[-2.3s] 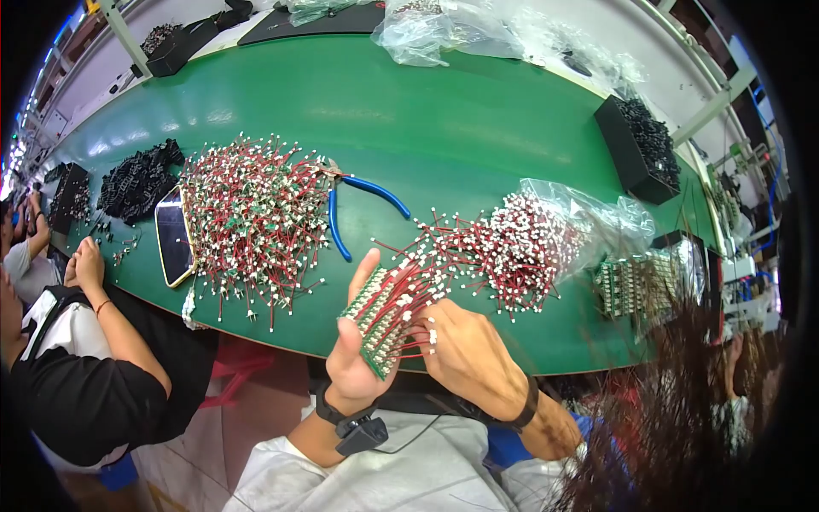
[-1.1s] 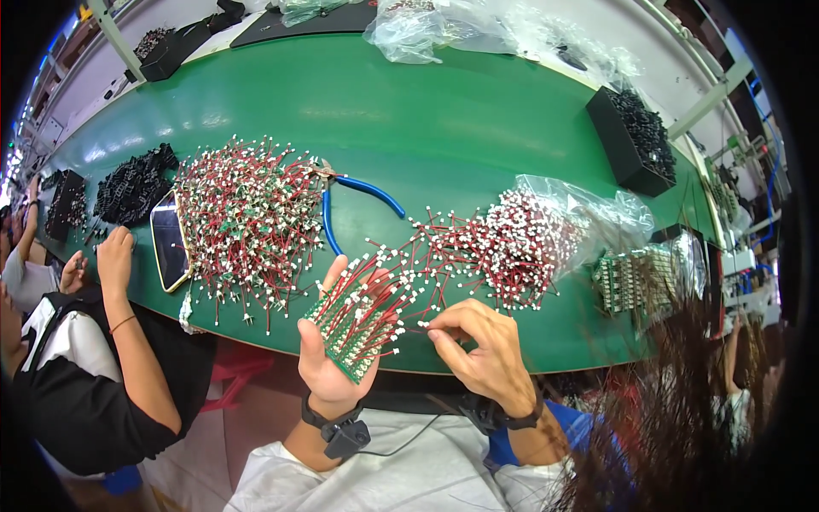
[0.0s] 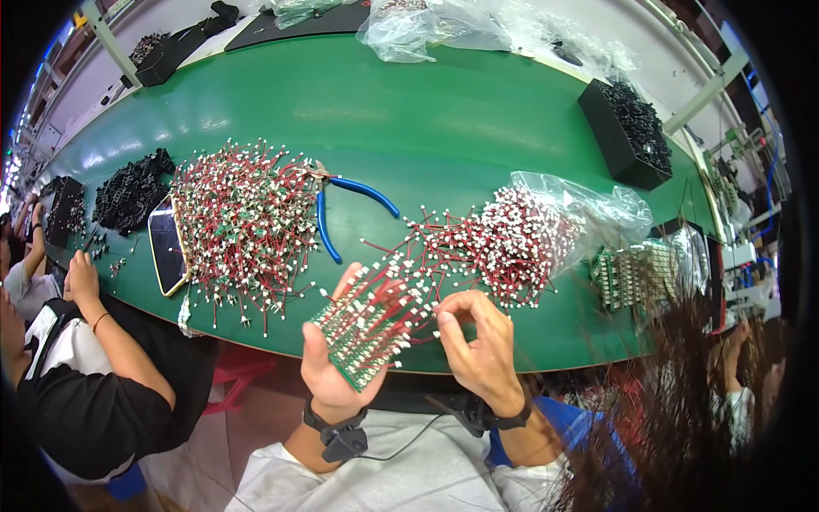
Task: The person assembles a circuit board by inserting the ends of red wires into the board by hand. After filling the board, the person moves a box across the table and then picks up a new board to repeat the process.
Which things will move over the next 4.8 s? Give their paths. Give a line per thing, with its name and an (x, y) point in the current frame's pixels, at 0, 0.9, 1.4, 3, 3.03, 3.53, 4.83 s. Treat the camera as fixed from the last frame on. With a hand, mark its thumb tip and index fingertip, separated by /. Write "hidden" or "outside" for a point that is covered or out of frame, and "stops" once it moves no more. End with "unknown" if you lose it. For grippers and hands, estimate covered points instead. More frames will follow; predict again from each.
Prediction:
green circuit board with red wires: (356, 337) (327, 328) (357, 322) (330, 331) (329, 331) (340, 321) (365, 333)
red wire with white connector: hidden hidden hidden (459, 272) (458, 270) (417, 332) (396, 369)
left hand: (292, 321)/(356, 268) (267, 316)/(321, 260) (305, 310)/(355, 254) (277, 329)/(322, 266) (277, 329)/(322, 266) (288, 314)/(331, 257) (337, 339)/(360, 265)
right hand: (448, 312)/(451, 310) (459, 321)/(452, 326) (421, 350)/(424, 344) (462, 287)/(463, 284) (462, 281)/(464, 278) (419, 335)/(423, 328) (404, 351)/(399, 348)

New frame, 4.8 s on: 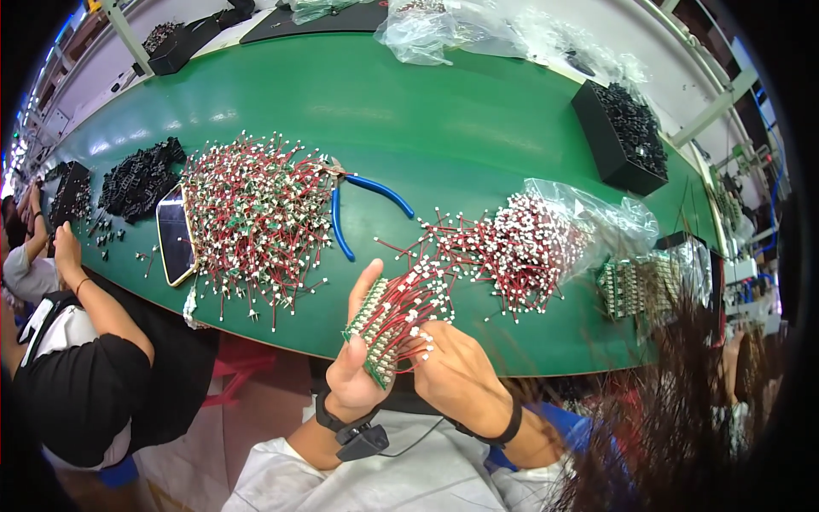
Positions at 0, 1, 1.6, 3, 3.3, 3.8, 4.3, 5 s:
green circuit board with red wires: (379, 332) (343, 323) (364, 329) (346, 328) (345, 328) (356, 328) (366, 333) (386, 329)
red wire with white connector: (406, 369) (395, 334) (401, 344) hidden hidden hidden hidden hidden
red wire with white connector: hidden hidden hidden (465, 301) (473, 306) (393, 368) (393, 367) (407, 372)
left hand: (353, 337)/(376, 264) (303, 322)/(334, 261) (343, 337)/(351, 262) (313, 335)/(334, 263) (311, 335)/(332, 263) (328, 332)/(345, 263) (353, 347)/(351, 267) (397, 362)/(381, 270)
right hand: (414, 352)/(409, 348) (421, 347)/(420, 338) (401, 363)/(404, 353) (474, 306)/(477, 298) (480, 303)/(481, 298) (404, 371)/(406, 361) (401, 365)/(400, 356) (405, 374)/(409, 364)

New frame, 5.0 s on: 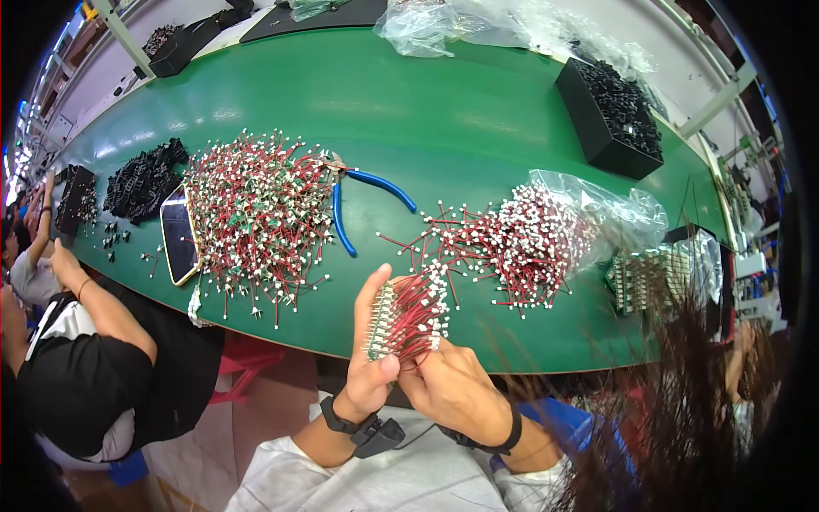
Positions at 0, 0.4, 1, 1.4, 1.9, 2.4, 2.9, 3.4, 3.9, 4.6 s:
green circuit board with red wires: (386, 325) (377, 331) (337, 318) (331, 320) (326, 320) (337, 318) (358, 323) (371, 322) (374, 324) (346, 327)
red wire with white connector: (409, 369) (406, 359) (386, 335) (381, 339) (377, 339) (390, 335) hidden hidden hidden hidden
red wire with white connector: hidden hidden hidden (441, 277) (436, 312) (418, 354) (389, 360) (400, 361) (401, 361) (400, 349)
left hand: (395, 359)/(382, 265) (369, 348)/(369, 263) (315, 331)/(317, 252) (301, 331)/(311, 258) (299, 329)/(309, 258) (309, 323)/(321, 255) (343, 334)/(342, 256) (382, 351)/(359, 260) (381, 347)/(365, 259) (338, 345)/(331, 262)
right hand: (408, 371)/(411, 361) (414, 360)/(408, 350) (440, 309)/(445, 302) (457, 295)/(454, 281) (445, 321)/(447, 309) (424, 351)/(426, 345) (401, 363)/(395, 353) (404, 367)/(407, 359) (410, 368)/(403, 355) (428, 350)/(428, 340)

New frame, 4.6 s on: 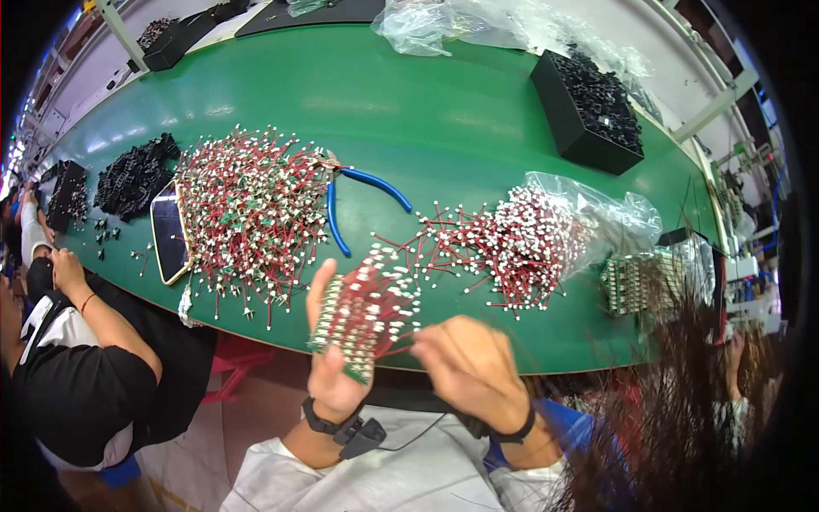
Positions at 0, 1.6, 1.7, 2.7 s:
green circuit board with red wires: (344, 329) (348, 331) (350, 331) (365, 332)
red wire with white connector: (398, 351) (383, 365) stops
left hand: (337, 349)/(328, 262) (345, 357)/(327, 264) (346, 358)/(328, 264) (360, 357)/(349, 268)
right hand: (426, 352)/(427, 342) (388, 371)/(384, 363) (388, 371)/(383, 362) (395, 373)/(391, 368)

